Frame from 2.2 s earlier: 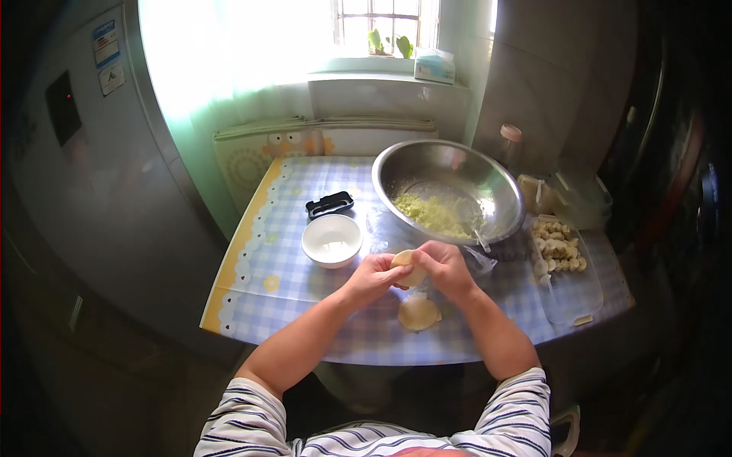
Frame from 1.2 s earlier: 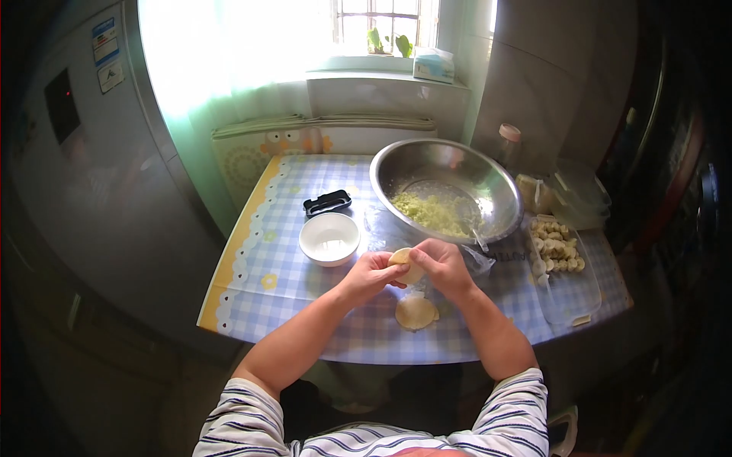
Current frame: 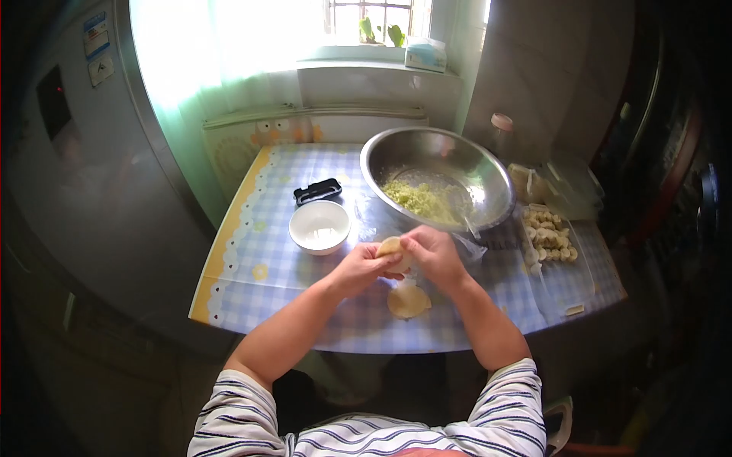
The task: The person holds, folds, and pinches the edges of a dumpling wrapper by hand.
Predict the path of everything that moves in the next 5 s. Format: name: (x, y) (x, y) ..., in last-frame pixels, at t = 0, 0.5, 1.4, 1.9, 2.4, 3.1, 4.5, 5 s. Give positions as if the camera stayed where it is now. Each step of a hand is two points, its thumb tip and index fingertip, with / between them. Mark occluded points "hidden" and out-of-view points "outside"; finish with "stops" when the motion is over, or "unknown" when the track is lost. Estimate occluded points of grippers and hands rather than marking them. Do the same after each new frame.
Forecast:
left hand: (399, 256)/(407, 257) (400, 252)/(408, 254) (406, 241)/(414, 245) stops
right hand: (405, 243)/(402, 243) (430, 405)/(419, 397) (426, 343)/(428, 343) (423, 335)/(425, 335) (419, 330)/(421, 331) (417, 330)/(418, 330) (415, 333)/(416, 333) (423, 367)/(423, 366)

